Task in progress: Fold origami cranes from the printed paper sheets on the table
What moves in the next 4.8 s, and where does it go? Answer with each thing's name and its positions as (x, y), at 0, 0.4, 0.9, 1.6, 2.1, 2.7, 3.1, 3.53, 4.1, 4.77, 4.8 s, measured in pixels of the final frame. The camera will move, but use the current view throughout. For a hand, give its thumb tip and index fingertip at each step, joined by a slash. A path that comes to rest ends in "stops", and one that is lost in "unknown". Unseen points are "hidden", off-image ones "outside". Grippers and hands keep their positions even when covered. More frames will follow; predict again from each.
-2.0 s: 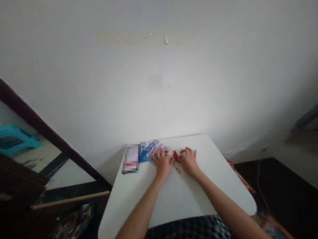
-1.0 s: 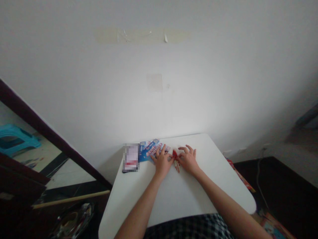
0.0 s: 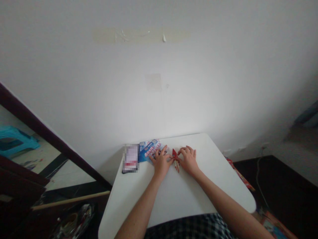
left hand: (173, 159)/(173, 159) (174, 160)/(173, 160) (174, 158)/(174, 156) (174, 159)/(173, 154) (174, 158)/(173, 151) (173, 158)/(172, 150) (174, 159)/(172, 149) (174, 158)/(173, 154) stops
right hand: (177, 158)/(178, 155) (178, 157)/(178, 158) (178, 158)/(178, 157) (177, 157)/(176, 154) (177, 157)/(176, 152) (178, 157)/(175, 150) (178, 157)/(178, 150) (178, 156)/(178, 156) stops

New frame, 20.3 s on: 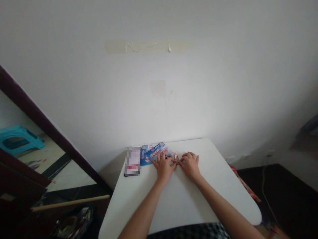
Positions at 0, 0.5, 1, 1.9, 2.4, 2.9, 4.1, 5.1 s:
left hand: (175, 164)/(174, 163) (175, 163)/(174, 162) (175, 164)/(174, 162) (176, 163)/(176, 161) (176, 162)/(176, 157) (176, 162)/(176, 155) (177, 164)/(175, 164) (177, 164)/(176, 156)
right hand: (180, 162)/(180, 163) (180, 163)/(180, 160) (180, 163)/(180, 162) (181, 160)/(180, 162) (179, 161)/(179, 158) (179, 161)/(179, 155) (181, 162)/(180, 161) (181, 163)/(179, 155)

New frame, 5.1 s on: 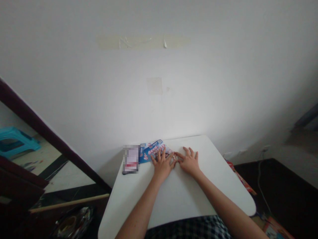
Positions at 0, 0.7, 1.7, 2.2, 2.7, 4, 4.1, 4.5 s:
left hand: (175, 161)/(174, 153) (174, 162)/(173, 156) (173, 161)/(173, 160) (173, 161)/(174, 160) (173, 162)/(173, 162) (174, 160)/(175, 157) stops
right hand: (179, 160)/(176, 152) (180, 160)/(177, 156) (178, 161)/(177, 161) (178, 160)/(178, 161) (177, 161)/(178, 162) (178, 158)/(179, 157) (178, 158)/(179, 158) (178, 159)/(176, 156)

